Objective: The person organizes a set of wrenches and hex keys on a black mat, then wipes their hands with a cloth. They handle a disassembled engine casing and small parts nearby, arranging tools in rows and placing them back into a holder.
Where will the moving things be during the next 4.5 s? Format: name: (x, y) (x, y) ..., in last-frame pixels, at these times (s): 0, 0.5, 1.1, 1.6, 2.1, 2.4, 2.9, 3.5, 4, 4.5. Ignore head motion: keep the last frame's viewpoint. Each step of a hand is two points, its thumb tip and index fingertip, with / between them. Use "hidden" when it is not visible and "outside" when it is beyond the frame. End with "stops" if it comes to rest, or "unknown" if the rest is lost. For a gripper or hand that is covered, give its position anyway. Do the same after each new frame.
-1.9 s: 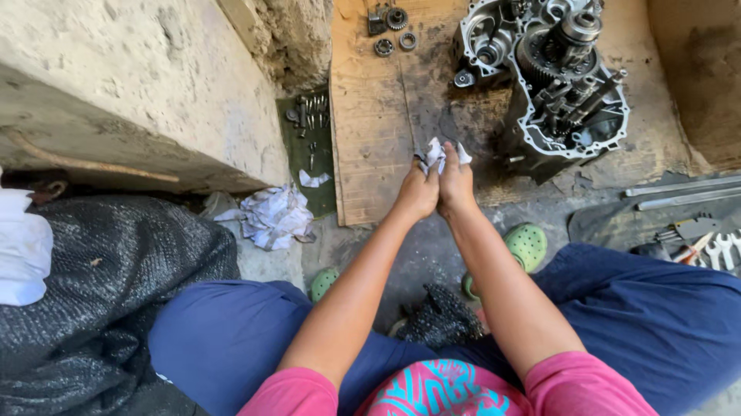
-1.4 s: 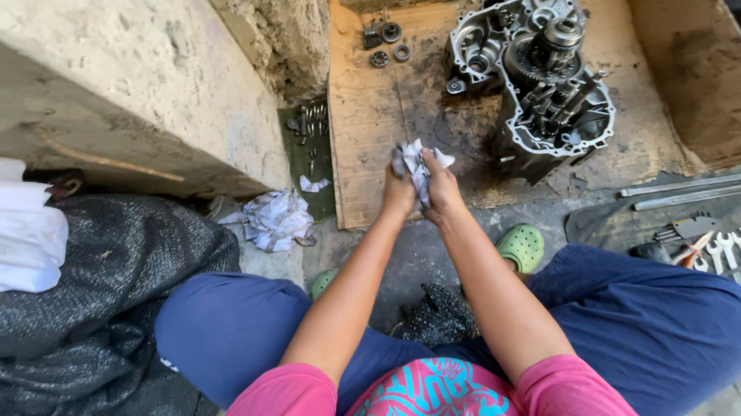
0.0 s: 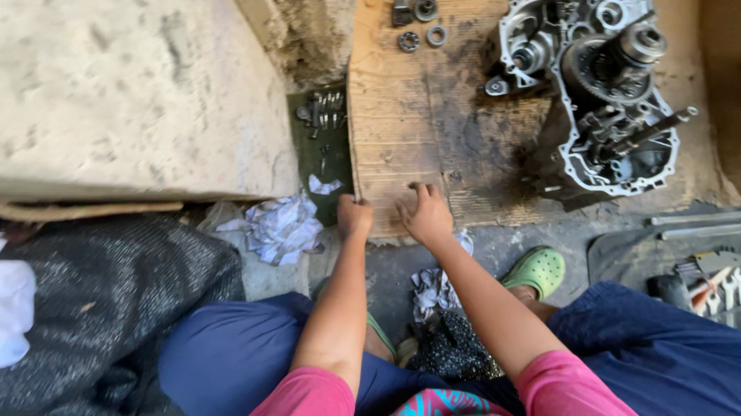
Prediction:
large stained cardboard sheet: (492, 133) (486, 128) (477, 138) (483, 108) (491, 114) (485, 121) (492, 127) (499, 127) (495, 114) (491, 115)
dark green cloth with bolts and small parts: (320, 156) (320, 156) (320, 156) (320, 156) (331, 155) (336, 158) (345, 185) (349, 184) (343, 178) (343, 178)
left hand: (363, 195)/(352, 195) (372, 195)/(364, 193) (398, 187)/(402, 192) (392, 197)/(384, 191) (370, 210)/(369, 201) (373, 210)/(372, 210) (377, 239)/(377, 241) (404, 196)/(394, 169) (399, 131)/(383, 112) (395, 151)/(391, 141)
right hand: (399, 205)/(414, 186) (347, 188)/(393, 159) (381, 177)/(390, 164) (392, 173)/(397, 170) (380, 178)/(386, 169) (379, 176)/(384, 172) (385, 167)/(391, 167) (402, 152)/(412, 144) (413, 142)/(412, 137) (402, 152)/(410, 144)

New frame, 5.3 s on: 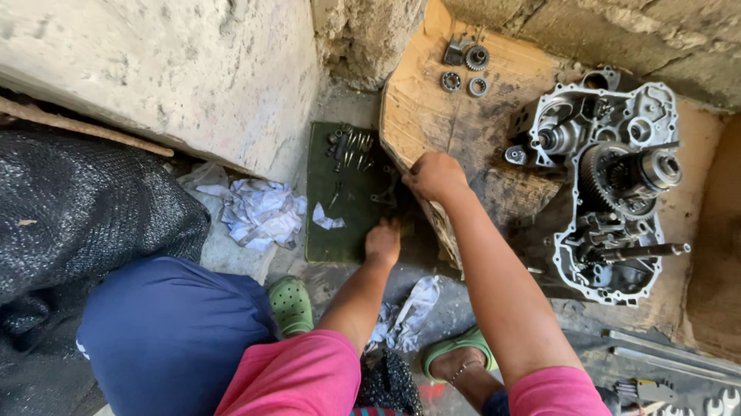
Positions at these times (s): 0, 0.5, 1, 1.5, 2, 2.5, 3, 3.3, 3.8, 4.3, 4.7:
large stained cardboard sheet: (509, 191) (508, 191) (500, 187) (493, 193) (497, 200) stops
dark green cloth with bolts and small parts: (359, 194) (352, 195) (350, 245) (347, 291) (356, 303) (364, 308) (367, 327) (367, 326) (375, 332) (390, 331) (387, 309)
left hand: (395, 225)/(394, 219) (377, 245)/(379, 237) (375, 295)/(376, 288) (378, 339)/(374, 337) (331, 263)/(311, 251) (329, 298)/(322, 292) (338, 311)/(321, 290) (351, 280)/(341, 256) (357, 280)/(355, 271) (367, 259)/(368, 253) (363, 236)/(360, 229)
right hand: (405, 181)/(415, 175) (413, 174)/(416, 169) (376, 195)/(395, 191) (361, 205)/(379, 195) (387, 298)/(406, 292) (403, 322)/(406, 318) (403, 361)/(409, 356) (421, 310)/(426, 290) (436, 312)/(445, 315) (462, 301)/(467, 302) (462, 276)/(472, 273)

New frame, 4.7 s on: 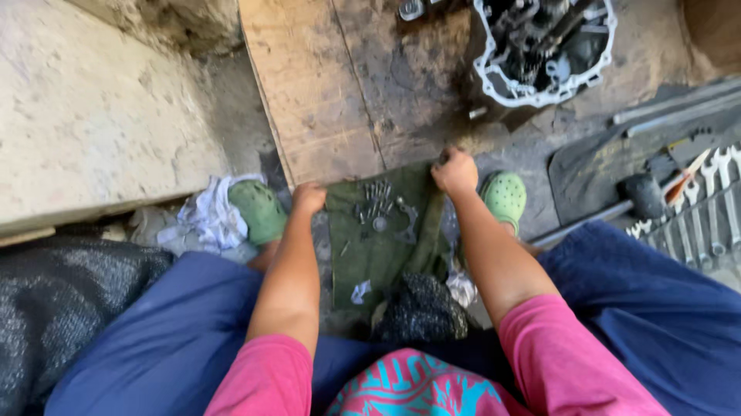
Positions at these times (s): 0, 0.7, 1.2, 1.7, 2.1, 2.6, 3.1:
dark green cloth with bolts and small parts: (380, 235) (384, 229) (381, 231) (386, 231) (382, 220) (371, 172) (354, 114)
left hand: (328, 186)/(324, 181) (325, 167)/(317, 171) (321, 170)/(318, 170) (322, 171)/(318, 165) (315, 162)/(310, 156) (286, 116)/(284, 114) (261, 49)/(259, 50)
right hand: (435, 163)/(444, 154) (436, 155)/(441, 146) (441, 168)/(448, 154) (437, 170)/(446, 156) (434, 151)/(442, 137) (408, 90)/(417, 78) (388, 29)/(396, 9)

